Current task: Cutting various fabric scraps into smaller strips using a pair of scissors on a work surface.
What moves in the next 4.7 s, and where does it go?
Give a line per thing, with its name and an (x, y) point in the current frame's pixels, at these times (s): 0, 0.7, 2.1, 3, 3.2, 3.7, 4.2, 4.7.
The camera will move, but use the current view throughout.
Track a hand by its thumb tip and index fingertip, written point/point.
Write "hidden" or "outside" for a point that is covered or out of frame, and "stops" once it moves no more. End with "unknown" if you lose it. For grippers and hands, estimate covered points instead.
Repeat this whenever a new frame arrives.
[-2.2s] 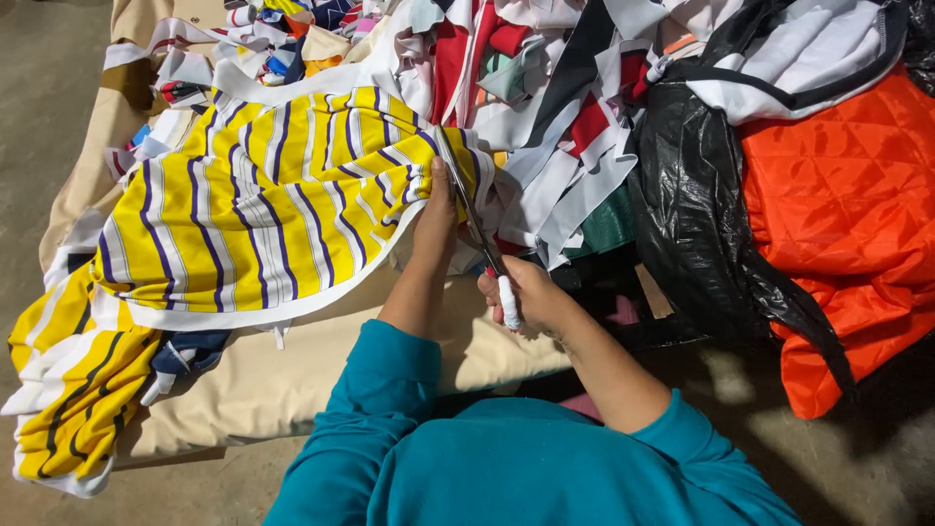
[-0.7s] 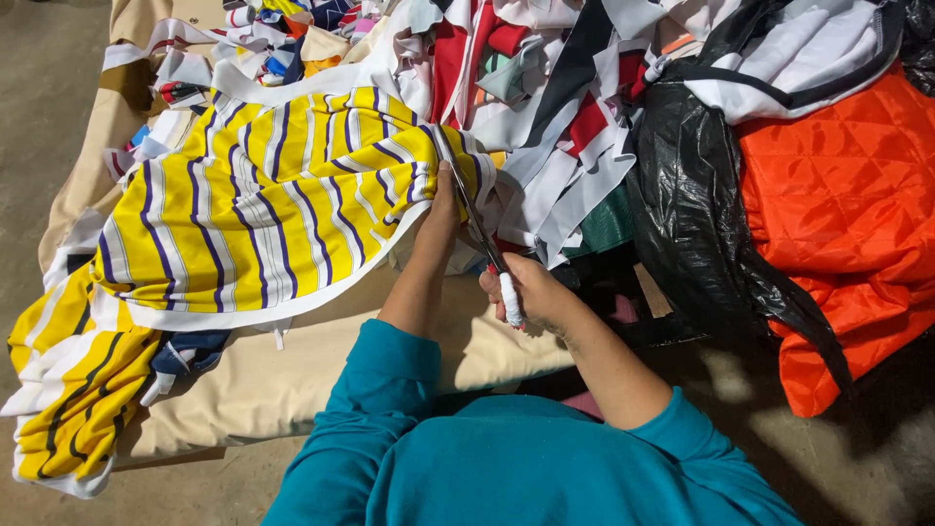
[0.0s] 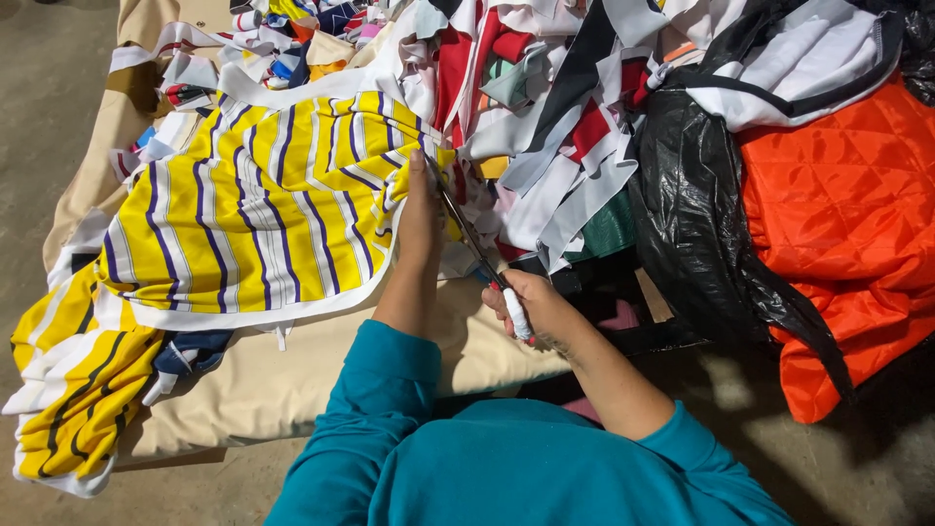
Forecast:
left hand: (416, 145)/(424, 163) (425, 170)/(436, 168) (434, 171)/(440, 175) (425, 149)/(441, 156) (424, 159)/(439, 163) (391, 174)/(431, 171) (414, 146)/(429, 157) (423, 156)/(436, 148)

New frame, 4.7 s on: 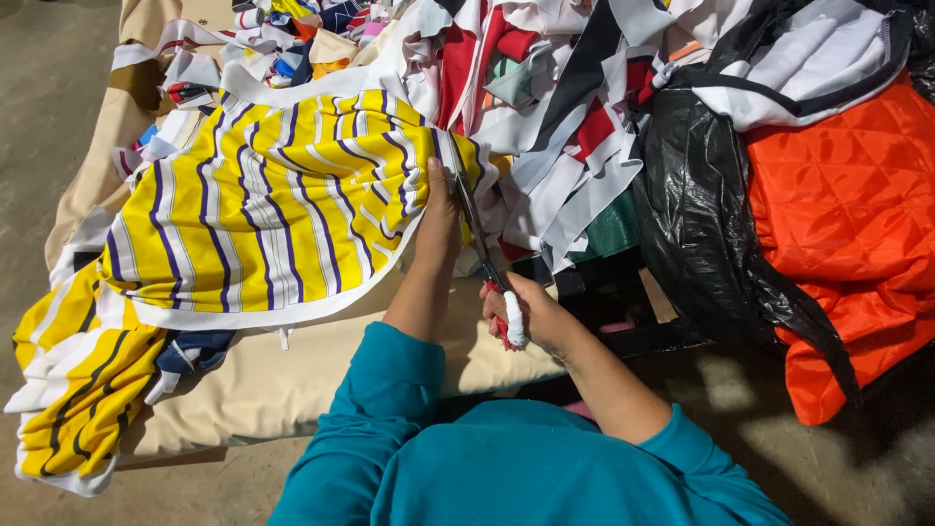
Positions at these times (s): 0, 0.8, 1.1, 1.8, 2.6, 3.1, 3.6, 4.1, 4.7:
left hand: (427, 154)/(439, 146) (432, 156)/(437, 150) (432, 167)/(443, 160) (423, 145)/(436, 156) (436, 168)/(449, 154) (430, 159)/(447, 153) (419, 146)/(429, 155) (422, 165)/(459, 156) (427, 162)/(441, 149)

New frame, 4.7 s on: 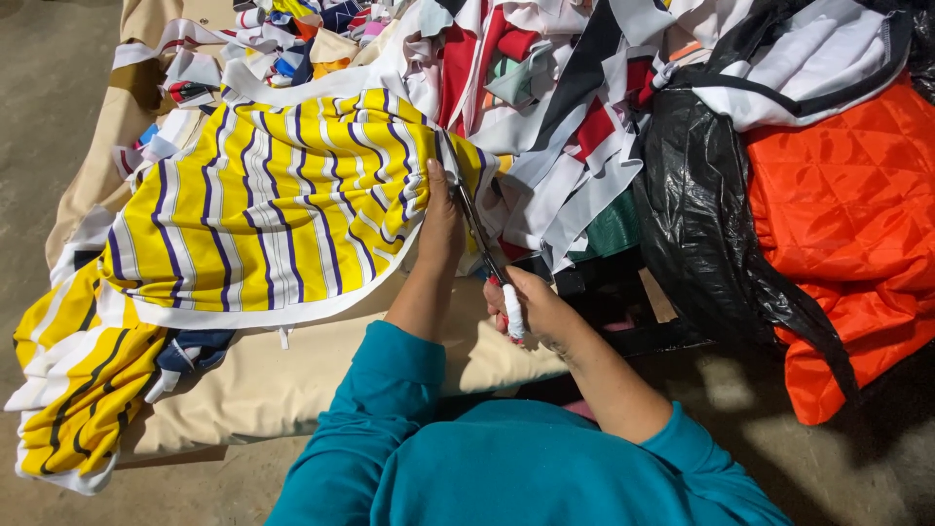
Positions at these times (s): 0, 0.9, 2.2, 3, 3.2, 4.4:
left hand: (427, 163)/(441, 149) (431, 155)/(442, 149) (439, 158)/(442, 149) (418, 156)/(439, 153) (426, 159)/(449, 154) (439, 169)/(451, 166)

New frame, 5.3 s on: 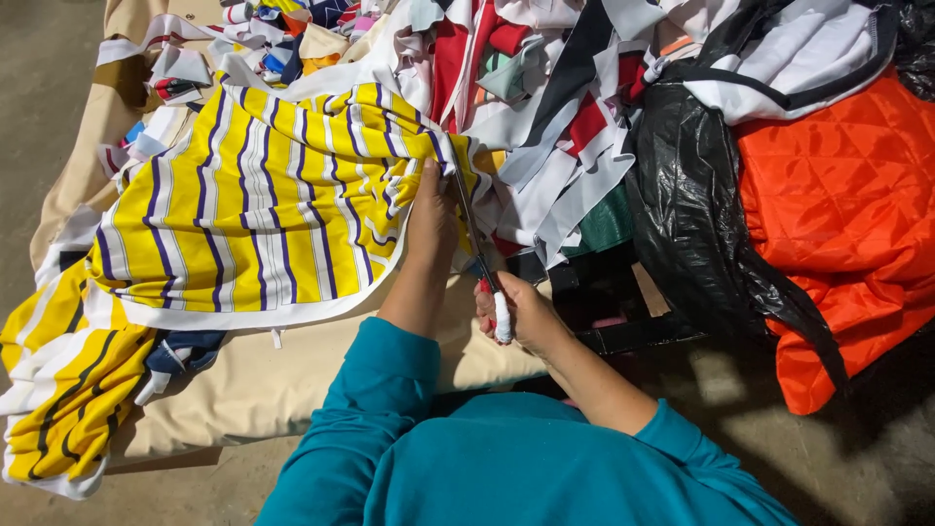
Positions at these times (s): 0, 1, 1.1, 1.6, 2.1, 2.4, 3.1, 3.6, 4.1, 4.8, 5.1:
left hand: (426, 156)/(434, 153) (410, 182)/(439, 176) (399, 187)/(430, 180) (423, 178)/(434, 180) (413, 174)/(432, 176) (388, 198)/(425, 185) (425, 152)/(433, 151) (432, 155)/(435, 157) (431, 158)/(422, 157) (450, 167)/(448, 178) (447, 178)/(439, 190)
right hand: (469, 290)/(475, 298) (479, 286)/(494, 296) (479, 285)/(492, 294) (478, 281)/(491, 291) (478, 280)/(488, 292) (477, 283)/(489, 294) (470, 298)/(481, 303) (478, 294)/(490, 299) stops

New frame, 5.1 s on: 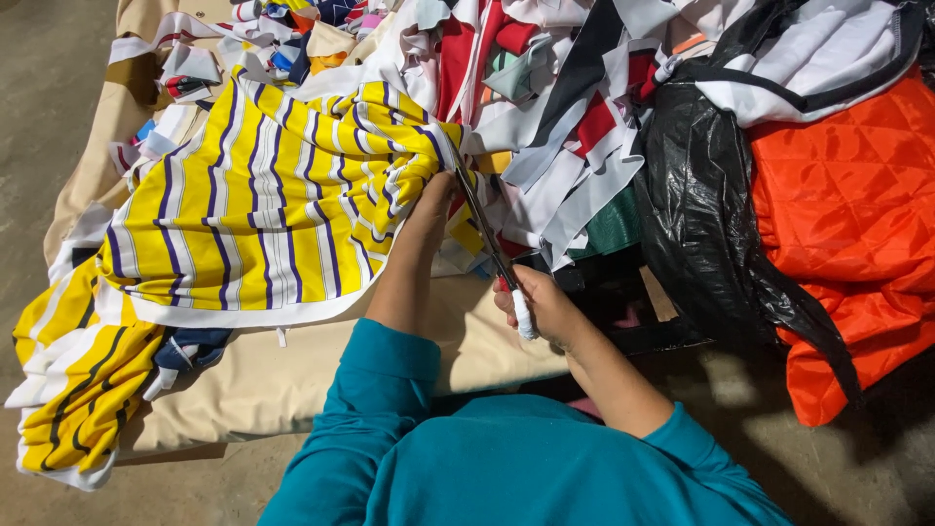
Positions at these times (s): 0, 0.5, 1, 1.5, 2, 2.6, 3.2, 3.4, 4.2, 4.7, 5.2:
left hand: (453, 176)/(444, 188) (450, 163)/(451, 160) (459, 165)/(451, 163) (428, 149)/(444, 144) (430, 149)/(438, 148) (429, 151)/(434, 157) (428, 149)/(435, 159) (427, 149)/(435, 158) (432, 147)/(438, 161) (402, 169)/(436, 170) (422, 144)/(426, 156)

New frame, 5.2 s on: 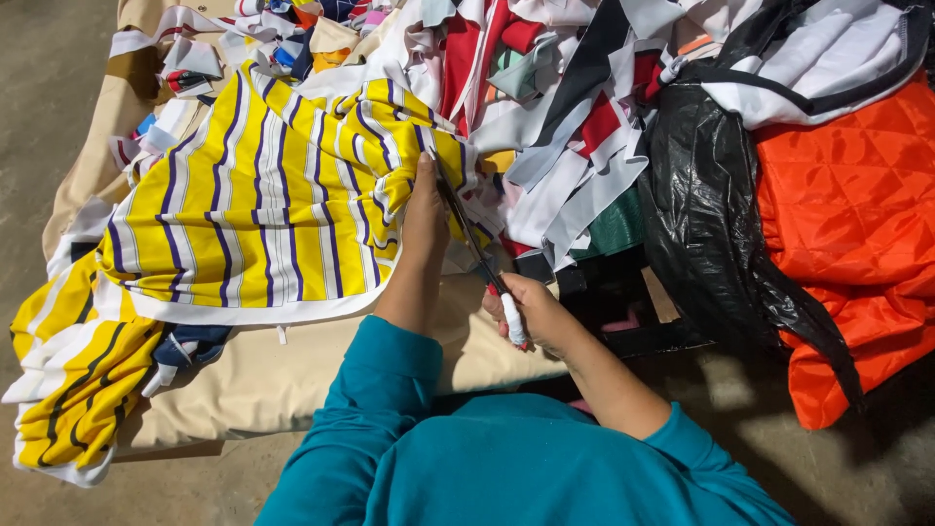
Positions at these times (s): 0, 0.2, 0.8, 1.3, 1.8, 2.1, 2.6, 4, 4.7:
scissors with wrapped handles: (478, 251) (476, 247) (474, 238) (474, 242) (476, 231) (478, 230) (470, 245) (480, 231) (480, 229)
right hand: (477, 297)/(487, 302) (473, 293)/(482, 304) (472, 285)/(480, 293) (467, 290)/(477, 297) (473, 273)/(481, 286) (472, 276)/(483, 288) (473, 288)/(483, 298) (481, 277)/(492, 288) (477, 267)/(484, 278)

